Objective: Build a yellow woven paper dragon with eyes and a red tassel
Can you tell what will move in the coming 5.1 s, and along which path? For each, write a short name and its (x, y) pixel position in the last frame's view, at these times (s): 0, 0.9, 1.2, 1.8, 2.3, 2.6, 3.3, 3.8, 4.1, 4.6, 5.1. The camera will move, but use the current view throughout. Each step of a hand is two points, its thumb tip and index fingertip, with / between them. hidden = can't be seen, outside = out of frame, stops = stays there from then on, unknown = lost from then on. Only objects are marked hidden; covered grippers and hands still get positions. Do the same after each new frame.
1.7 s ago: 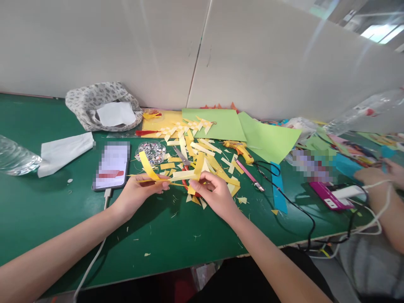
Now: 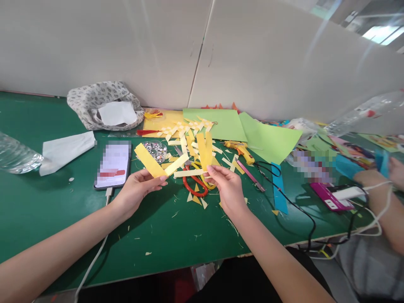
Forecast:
yellow paper strip weave: (155, 167) (161, 173) (161, 174) (164, 177) (169, 182) (174, 189) stops
folded yellow paper strip: (205, 152) (199, 154) (199, 154) (182, 168) (185, 172) (187, 182) (188, 184) (186, 183) (184, 182) (189, 179) (187, 182)
left hand: (166, 177)/(165, 175) (171, 186)/(170, 186) (172, 187)/(170, 185) (174, 191)/(173, 186) (176, 199)/(178, 193) (178, 208)/(181, 202) (178, 206)/(182, 197) (178, 205)/(180, 195) (178, 205)/(181, 193) (178, 196)/(181, 189) (176, 192)/(174, 201)
right hand: (208, 168)/(206, 166) (201, 173)/(202, 170) (201, 173)/(201, 170) (189, 188)/(193, 177) (186, 190)/(185, 183) (186, 201)/(183, 193) (182, 199)/(182, 193) (181, 196)/(184, 190) (181, 197)/(184, 188) (183, 198)/(185, 182) (183, 202)/(183, 185)

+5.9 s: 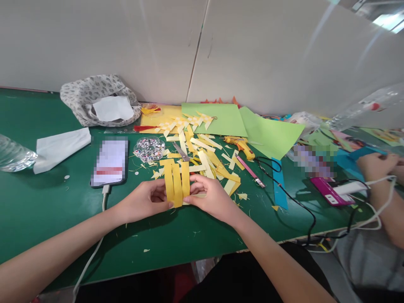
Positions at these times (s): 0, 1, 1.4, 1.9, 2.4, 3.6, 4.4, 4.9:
yellow paper strip weave: (174, 185) (175, 188) (174, 186) (174, 184) (172, 184) (169, 182) (169, 181) (165, 184)
folded yellow paper strip: (186, 179) (188, 183) (186, 182) (186, 180) (186, 180) (179, 177) (179, 177) (177, 180)
left hand: (175, 202)/(181, 191) (176, 205)/(179, 193) (177, 204)/(180, 190) (176, 203)/(179, 188) (174, 203)/(178, 187) (175, 197)/(177, 182) (176, 196)/(177, 182) (175, 193)/(176, 183)
right hand: (185, 200)/(181, 183) (179, 200)/(177, 181) (177, 198)/(177, 180) (176, 196)/(178, 181) (180, 195)/(181, 183) (185, 195)/(184, 173) (183, 195)/(182, 175) (182, 199)/(180, 180)

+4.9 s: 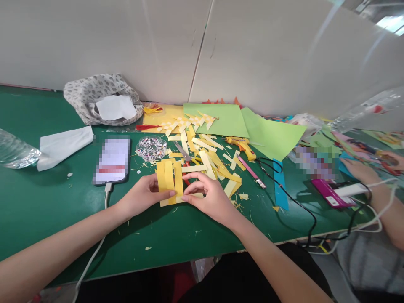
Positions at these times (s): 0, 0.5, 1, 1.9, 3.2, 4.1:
yellow paper strip weave: (167, 183) (167, 183) (165, 186) (164, 190) (166, 214) (165, 215)
folded yellow paper strip: (179, 179) (178, 180) (174, 184) (174, 186) hidden hidden
long pale yellow paper strip: (193, 168) (193, 168) (193, 168) (193, 168) (193, 168) (179, 162)
left hand: (177, 192)/(178, 183) (177, 193)/(177, 182) (172, 196)/(172, 188) (171, 201)/(172, 188) (162, 205)/(162, 200) (167, 180)/(172, 184)
right hand: (183, 198)/(182, 179) (181, 200)/(187, 188) (214, 163)/(219, 165) (215, 168)/(220, 161) (181, 199)/(179, 174) (189, 170)/(177, 163)

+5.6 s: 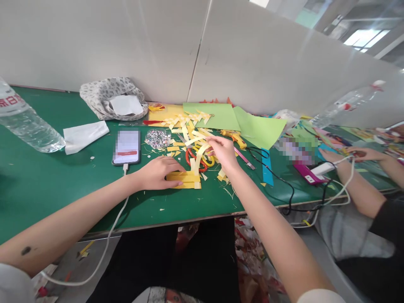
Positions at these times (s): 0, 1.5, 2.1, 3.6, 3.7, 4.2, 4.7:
yellow paper strip weave: (185, 178) (181, 186) (181, 187) (175, 189) (174, 189) (179, 187) (178, 187)
long pale yellow paper strip: (200, 153) (237, 188) (208, 178) (191, 189) (187, 188) (187, 180) (195, 177)
left hand: (181, 183)/(185, 174) (175, 201)/(184, 186) (179, 198)/(183, 186) (179, 185)/(184, 184) (178, 182)/(182, 184) (178, 181)/(183, 184) (177, 196)/(181, 185)
right hand: (208, 140)/(205, 138) (214, 166)/(215, 163) (209, 177)/(203, 171) (187, 193)/(187, 175) (181, 194)/(182, 175) (188, 185)/(187, 171) (195, 179)/(193, 165)

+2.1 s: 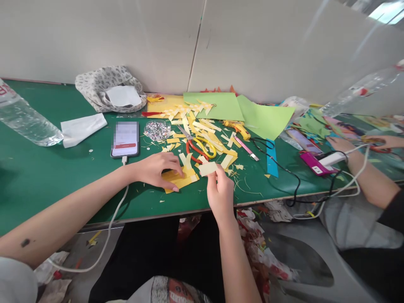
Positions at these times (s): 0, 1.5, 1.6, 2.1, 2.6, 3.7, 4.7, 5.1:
long pale yellow paper strip: (208, 168) (188, 178) (184, 178) (185, 170) (192, 167) (201, 167) (202, 158) (201, 157)
left hand: (178, 190)/(182, 178) (178, 177)/(184, 176) (177, 174)/(182, 176) (177, 173)/(183, 176) (177, 188)/(181, 177) (181, 196)/(191, 183) (174, 173)/(183, 173) (172, 174)/(178, 169)
right hand: (210, 169)/(204, 163) (186, 185)/(186, 167) (181, 186)/(182, 167) (188, 176)/(186, 162) (195, 171)/(193, 156) (203, 170)/(201, 157) (198, 169)/(191, 168) (197, 169)/(191, 168)

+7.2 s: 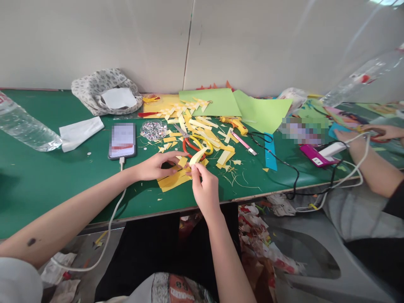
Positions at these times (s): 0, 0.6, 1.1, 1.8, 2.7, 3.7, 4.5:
yellow paper strip weave: (175, 178) (176, 178) (173, 176) (173, 174) (173, 175) (173, 166) (178, 169)
long pale yellow paper strip: (198, 157) (199, 170) (191, 189) (193, 187) (194, 195) (166, 175) (175, 180)
left hand: (178, 170)/(190, 154) (178, 176)/(190, 151) (175, 166)/(183, 140) (165, 147)/(171, 142) (179, 180)/(174, 171) (168, 154)/(165, 157) (173, 180)/(169, 176)
right hand: (194, 167)/(187, 166) (200, 180)/(187, 185) (188, 181)/(190, 178) (201, 172)/(202, 174) (183, 170)/(192, 170) (180, 178)/(175, 174) (185, 173)/(181, 162)

